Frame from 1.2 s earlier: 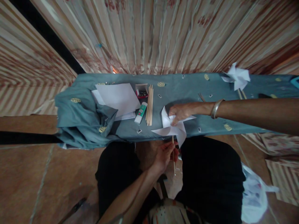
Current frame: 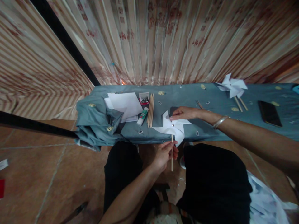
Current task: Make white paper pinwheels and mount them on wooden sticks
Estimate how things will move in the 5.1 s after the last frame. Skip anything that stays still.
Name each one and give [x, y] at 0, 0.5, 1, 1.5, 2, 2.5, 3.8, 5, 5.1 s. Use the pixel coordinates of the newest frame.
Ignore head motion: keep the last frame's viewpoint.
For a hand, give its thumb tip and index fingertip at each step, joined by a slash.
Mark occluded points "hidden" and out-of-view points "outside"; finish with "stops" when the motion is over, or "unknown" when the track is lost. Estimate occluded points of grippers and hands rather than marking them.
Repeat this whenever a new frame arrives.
white paper pinwheel on a wooden stick: [172, 125] [174, 116] [174, 88] [171, 90] [171, 87] [173, 87] [179, 92] stops
left hand: [176, 141]/[177, 144] [179, 133]/[180, 134] [177, 104]/[180, 105] [174, 104]/[175, 106] [175, 107]/[172, 107] [177, 109]/[173, 107] [180, 114]/[176, 112] [181, 115]/[178, 113] [181, 115]/[178, 113]
right hand: [169, 120]/[178, 122] [192, 99]/[190, 98] [192, 107]/[188, 110] [170, 122]/[170, 127] [172, 118]/[171, 123] [175, 115]/[174, 119] [181, 107]/[182, 107] [184, 103]/[182, 107] [183, 104]/[181, 107]

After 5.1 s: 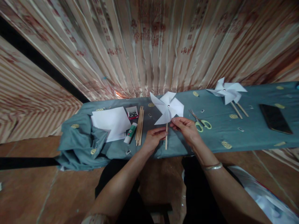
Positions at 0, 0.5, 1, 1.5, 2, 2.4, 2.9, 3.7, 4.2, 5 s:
right hand: [171, 120]/[171, 122] [188, 113]/[191, 110] [184, 116]/[187, 113] [180, 118]/[183, 117] [176, 120]/[178, 120] [173, 122]/[174, 123] [173, 122]/[175, 124] [166, 125]/[169, 127] [188, 112]/[191, 110] [183, 115]/[187, 113]

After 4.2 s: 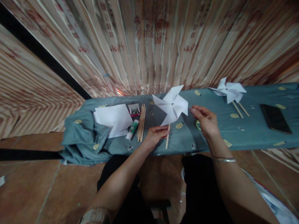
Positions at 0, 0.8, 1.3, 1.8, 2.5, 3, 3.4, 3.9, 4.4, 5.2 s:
white paper pinwheel on a wooden stick: [172, 106] [171, 106] [169, 106] [168, 105] [167, 105] [166, 105] [167, 104] [167, 105] [167, 104] [167, 107]
right hand: [190, 110]/[193, 108] [185, 113]/[188, 111] [182, 115]/[184, 113] [178, 117]/[180, 115] [175, 118]/[176, 117] [174, 118]/[175, 118] [175, 118]/[176, 118] [173, 119]/[174, 119] [169, 123]/[171, 122] [183, 112]/[186, 109]

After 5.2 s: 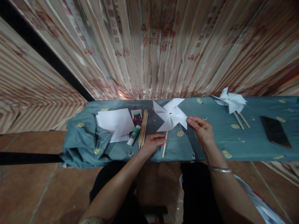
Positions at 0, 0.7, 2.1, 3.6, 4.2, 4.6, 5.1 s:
right hand: [186, 121]/[188, 118] [181, 124]/[182, 123] [172, 130]/[173, 130] [190, 121]/[192, 120] [185, 124]/[187, 123] [182, 125]/[183, 125] [179, 126]/[180, 127]

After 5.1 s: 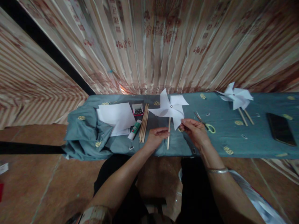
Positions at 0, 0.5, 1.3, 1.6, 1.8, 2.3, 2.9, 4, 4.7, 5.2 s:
white paper pinwheel on a wooden stick: [171, 108] [171, 108] [170, 108] [171, 108] [171, 108] [172, 108] [167, 109] [180, 114] [179, 111] [176, 110]
left hand: [173, 134]/[170, 129] [173, 134]/[170, 130] [173, 134]/[170, 130] [173, 134]/[172, 130] [174, 135]/[172, 130] [174, 135]/[172, 131] [169, 135]/[167, 132] [179, 142]/[175, 137] [179, 137]/[175, 133] [178, 136]/[175, 133]
right hand: [181, 121]/[182, 122] [179, 122]/[179, 123] [177, 123]/[177, 124] [174, 125]/[174, 126] [173, 125]/[173, 127] [168, 127]/[172, 131] [180, 124]/[180, 129] [197, 122]/[198, 122] [192, 123]/[193, 124] [187, 124]/[187, 126]

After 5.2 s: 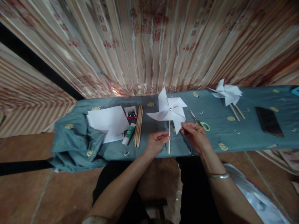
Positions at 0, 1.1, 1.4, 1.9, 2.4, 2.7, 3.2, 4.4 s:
white paper pinwheel on a wooden stick: [170, 111] [169, 111] [170, 111] [168, 108] [166, 104] [178, 100] [233, 81] [219, 96]
left hand: [174, 138]/[171, 134] [173, 138]/[171, 135] [173, 138]/[172, 135] [173, 135]/[172, 131] [171, 132]/[169, 128] [169, 134]/[168, 127] [167, 135]/[167, 129] [165, 140]/[166, 135]
right hand: [182, 125]/[182, 126] [175, 128]/[176, 129] [174, 129]/[175, 130] [171, 133]/[171, 136] [167, 141]/[167, 142] [178, 136]/[179, 137] [232, 113]/[233, 116] [216, 120]/[217, 121]

